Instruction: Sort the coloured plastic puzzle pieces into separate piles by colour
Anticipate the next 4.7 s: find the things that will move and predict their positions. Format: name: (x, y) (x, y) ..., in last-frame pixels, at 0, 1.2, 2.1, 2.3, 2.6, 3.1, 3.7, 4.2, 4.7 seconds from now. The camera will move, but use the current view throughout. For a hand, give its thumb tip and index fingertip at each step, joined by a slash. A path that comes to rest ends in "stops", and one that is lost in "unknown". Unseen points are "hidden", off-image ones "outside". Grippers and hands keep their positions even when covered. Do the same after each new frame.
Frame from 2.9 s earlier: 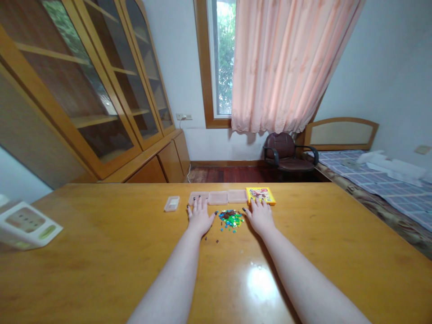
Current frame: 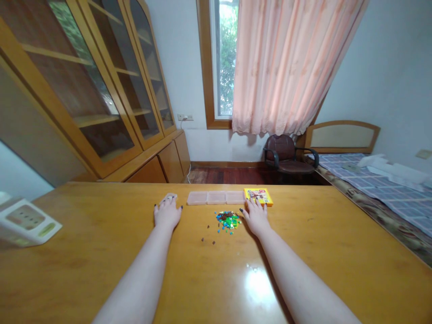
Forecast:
small clear plastic box: (169, 200) (184, 197) stops
pile of coloured plastic puzzle pieces: (228, 221) (228, 221) (237, 221) (240, 220) (240, 219) (238, 218) (235, 222) (231, 224) (234, 223)
left hand: (179, 207)/(174, 197) (190, 208)/(188, 196) (244, 230)/(241, 209) (245, 226)/(242, 209) (240, 224)/(242, 214) (236, 219)/(236, 217) (232, 215)/(230, 216) (229, 216)/(226, 207) (237, 229)/(234, 210)
right hand: (243, 208)/(246, 200) (245, 207)/(249, 199) (251, 202)/(245, 199) (247, 201)/(241, 198) (242, 203)/(236, 203) (242, 205)/(235, 206) (243, 205)/(237, 205) (230, 217)/(228, 205) (240, 206)/(232, 201)

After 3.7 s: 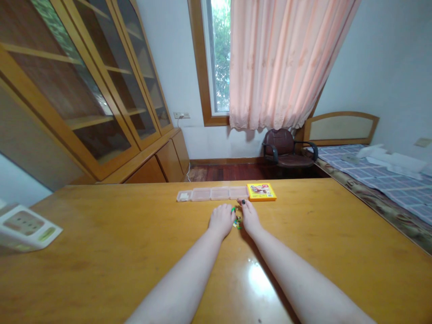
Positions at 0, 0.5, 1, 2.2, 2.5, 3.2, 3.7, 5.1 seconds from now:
left hand: (233, 211)/(231, 213) (230, 213)/(226, 204) (239, 225)/(235, 206) (236, 216)/(233, 216) (232, 210)/(229, 213) (226, 216)/(216, 206) (243, 228)/(242, 210) (224, 204)/(227, 206)
right hand: (243, 201)/(237, 201) (230, 214)/(228, 201) (240, 203)/(233, 198) (242, 201)/(238, 203) (242, 201)/(239, 202) (245, 200)/(241, 201) (250, 198)/(245, 199) (243, 202)/(239, 200)

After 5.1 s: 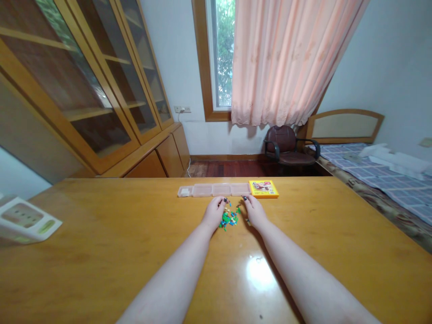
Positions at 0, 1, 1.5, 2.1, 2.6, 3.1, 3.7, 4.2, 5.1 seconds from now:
pile of coloured plastic puzzle pieces: (229, 218) (232, 218) (240, 219) (242, 218) (239, 216) (229, 219) (220, 218) stops
left hand: (225, 201)/(228, 203) (231, 215)/(222, 202) (247, 229)/(245, 209) (243, 220)/(243, 217) (237, 215)/(236, 213) (227, 201)/(226, 209) (209, 195)/(210, 198) (197, 192)/(198, 195) (194, 190)/(196, 191)
right hand: (245, 198)/(240, 197) (236, 204)/(230, 201) (252, 195)/(247, 196) (251, 195)/(245, 197) (246, 196)/(240, 200) (246, 197)/(240, 200) (246, 196)/(240, 198) (245, 198)/(240, 199) (243, 199)/(239, 201)

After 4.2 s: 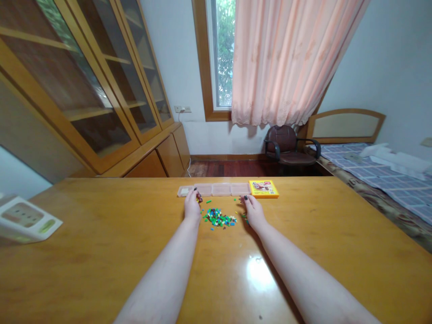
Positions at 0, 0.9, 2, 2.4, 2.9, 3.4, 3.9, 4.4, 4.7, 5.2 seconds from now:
pile of coloured plastic puzzle pieces: (219, 218) (219, 218) (228, 221) (227, 218) (231, 219) (235, 217) (238, 224) (240, 221) (239, 223) (237, 228)
left hand: (197, 192)/(198, 195) (194, 190)/(196, 190) (228, 211)/(230, 208) (225, 211)/(214, 202) (230, 212)/(232, 204) (236, 216)/(236, 205) (238, 223)/(237, 203) (242, 229)/(242, 209) (239, 223)/(241, 207) (240, 218)/(239, 203)
right hand: (245, 198)/(240, 199) (243, 199)/(239, 201) (241, 201)/(237, 201) (234, 212)/(233, 201) (238, 203)/(235, 199) (235, 205)/(230, 203) (253, 195)/(249, 196) (246, 202)/(243, 202) (247, 202)/(243, 204) (247, 206)/(242, 206)

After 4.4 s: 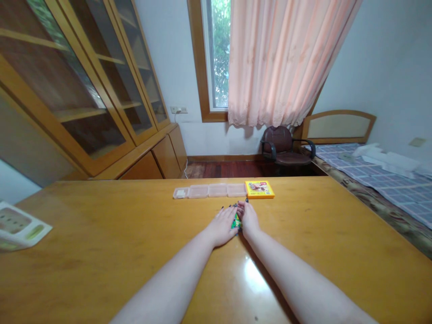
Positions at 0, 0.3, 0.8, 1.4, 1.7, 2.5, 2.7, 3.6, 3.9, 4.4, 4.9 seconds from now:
pile of coloured plastic puzzle pieces: (236, 222) (236, 224) (234, 229) (227, 230) stops
left hand: (239, 230)/(238, 210) (236, 224)/(237, 207) (236, 219)/(236, 204) (216, 199)/(216, 203) (216, 203)/(215, 205) (222, 211)/(223, 211) (224, 219)/(228, 219) (220, 216)/(226, 215) (219, 217)/(224, 216) (219, 217)/(226, 213) (219, 215)/(223, 210)
right hand: (242, 202)/(240, 203) (243, 203)/(240, 205) (243, 206)/(238, 207) (248, 194)/(243, 199) (250, 190)/(246, 195) (244, 208)/(245, 209) (241, 218)/(246, 226) (240, 212)/(240, 218) (242, 209)/(242, 215) (241, 212)/(237, 210) (241, 212)/(237, 210)

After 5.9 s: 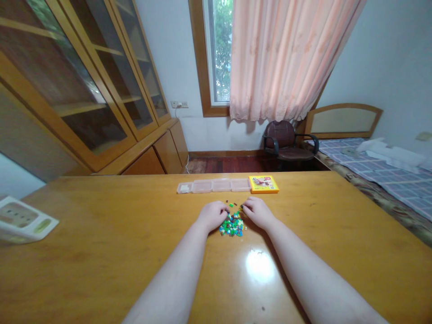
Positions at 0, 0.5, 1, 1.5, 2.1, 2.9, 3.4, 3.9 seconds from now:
right hand: (243, 207)/(242, 212) (241, 212)/(239, 215) (242, 211)/(236, 210) (238, 217)/(231, 215) (241, 209)/(236, 205) (242, 206)/(238, 206) (241, 207)/(237, 206) (239, 215)/(235, 219)

